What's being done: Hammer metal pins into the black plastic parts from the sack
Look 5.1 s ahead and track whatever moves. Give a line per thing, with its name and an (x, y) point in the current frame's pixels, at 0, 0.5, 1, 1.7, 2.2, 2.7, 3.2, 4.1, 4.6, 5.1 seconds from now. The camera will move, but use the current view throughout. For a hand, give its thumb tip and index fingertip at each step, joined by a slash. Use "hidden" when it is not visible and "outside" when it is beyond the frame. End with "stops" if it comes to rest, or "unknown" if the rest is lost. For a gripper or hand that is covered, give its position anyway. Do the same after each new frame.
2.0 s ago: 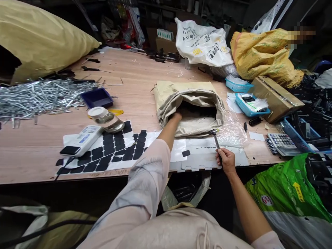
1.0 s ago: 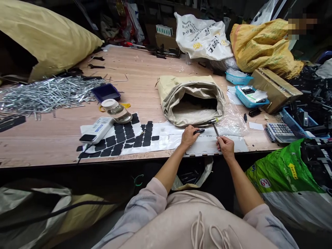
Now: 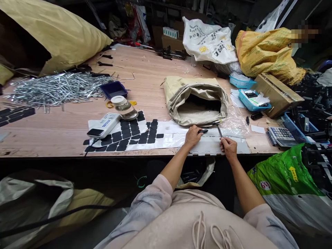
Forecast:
left hand: (202, 132)/(203, 130) (192, 166)/(194, 165) (209, 132)/(208, 135) (199, 110)/(199, 108) (205, 135)/(205, 131) (203, 132)/(204, 130) (202, 132)/(203, 130) (194, 165)/(194, 164) (203, 116)/(204, 117) (198, 105)/(196, 105)

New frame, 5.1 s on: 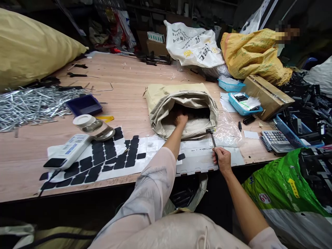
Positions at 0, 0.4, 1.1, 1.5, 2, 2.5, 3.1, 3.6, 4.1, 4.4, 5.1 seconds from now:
small hammer: (214, 142) (214, 142) (208, 147) (206, 147) (213, 145) (212, 145) (212, 146) (213, 145) (213, 145) (211, 145) (204, 146)
black plastic part: hidden (191, 137) (193, 144) (194, 145) (194, 146) hidden hidden hidden hidden hidden hidden
left hand: (187, 113)/(185, 114) (191, 141)/(190, 136) (193, 147)/(192, 144) (193, 147)/(193, 145) (192, 150)/(193, 147) (180, 188)/(179, 188) (196, 119)/(197, 118) (196, 118)/(196, 118) (189, 148)/(190, 145) (191, 146)/(191, 143) (191, 145)/(192, 141)
right hand: (215, 148)/(213, 151) (215, 148)/(213, 151) (211, 155)/(210, 154) (209, 156)/(208, 153) (214, 152)/(213, 152) (213, 152)/(212, 153) (214, 151)/(211, 153) (214, 151)/(212, 153) (214, 151)/(212, 153) (212, 152)/(210, 154) (208, 153)/(206, 152)

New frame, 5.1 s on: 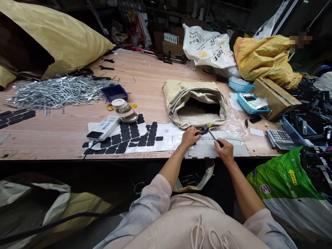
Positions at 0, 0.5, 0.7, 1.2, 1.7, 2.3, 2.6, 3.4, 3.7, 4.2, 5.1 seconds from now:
small hammer: (213, 136) (219, 133) (219, 134) (219, 135) (218, 134) (223, 133) (220, 132) (222, 132) (218, 137) (214, 137) (222, 135)
black plastic part: (201, 133) (202, 132) (203, 154) hidden hidden hidden hidden hidden hidden hidden hidden
left hand: (200, 135)/(201, 132) (201, 135)/(202, 132) (200, 156)/(202, 152) (187, 168)/(184, 170) (216, 168)/(215, 169) (217, 128)/(217, 131) (208, 111)/(208, 111) (204, 137)/(204, 133) (203, 136)/(204, 134) (203, 136)/(204, 134) (185, 176)/(186, 173)
right hand: (215, 142)/(214, 142) (220, 137)/(218, 140) (219, 137)/(218, 140) (219, 138)/(219, 140) (220, 137)/(218, 140) (224, 136)/(221, 139) (221, 136)/(219, 139) (222, 137)/(221, 140) (221, 143)/(220, 143) (217, 143)/(216, 143) (223, 140)/(221, 142)

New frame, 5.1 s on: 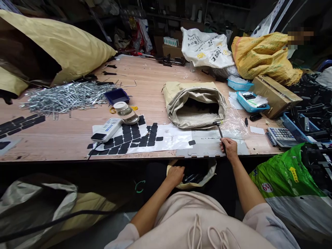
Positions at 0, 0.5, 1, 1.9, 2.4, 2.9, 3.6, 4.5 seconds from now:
small hammer: (221, 134) (220, 133) (221, 132) (217, 136) (211, 137) (221, 135) stops
black plastic part: hidden hidden hidden (203, 133) (201, 134) (204, 142) hidden hidden
left hand: (185, 175)/(186, 172) (204, 118)/(204, 119) unknown
right hand: (221, 138)/(220, 141) (221, 138)/(219, 141) (222, 137)/(220, 141) (220, 142)/(219, 142) (216, 142)/(215, 142) (222, 138)/(220, 141) stops

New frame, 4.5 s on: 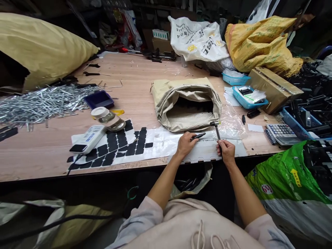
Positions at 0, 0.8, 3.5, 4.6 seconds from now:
small hammer: (218, 135) (209, 143) (216, 134) (216, 133)
left hand: (197, 137)/(198, 134) (197, 140)/(199, 138) (191, 106)/(189, 104) (186, 123)/(186, 120)
right hand: (219, 140)/(217, 143) (215, 150)/(214, 148) (217, 138)/(216, 142) (218, 139)/(217, 141)

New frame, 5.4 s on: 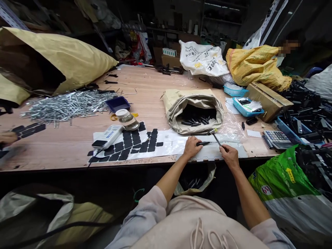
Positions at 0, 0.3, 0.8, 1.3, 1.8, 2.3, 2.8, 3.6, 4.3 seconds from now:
small hammer: (217, 140) (215, 145) (214, 147) (212, 142) (218, 136) (218, 135) (218, 135) (214, 144) (211, 145)
left hand: (201, 145)/(202, 142) (201, 145)/(202, 142) (201, 145)/(202, 142) (201, 145)/(201, 142) (202, 148)/(202, 145) (197, 152)/(199, 148) (187, 124)/(187, 123) (201, 145)/(202, 143) (202, 146)/(202, 143)
right hand: (219, 147)/(219, 147) (219, 152)/(217, 152) (218, 153)/(216, 153) (216, 149)/(215, 148) (220, 140)/(218, 143) (219, 141)/(218, 143) (219, 141)/(219, 143) (219, 152)/(217, 151) (216, 151)/(215, 150)

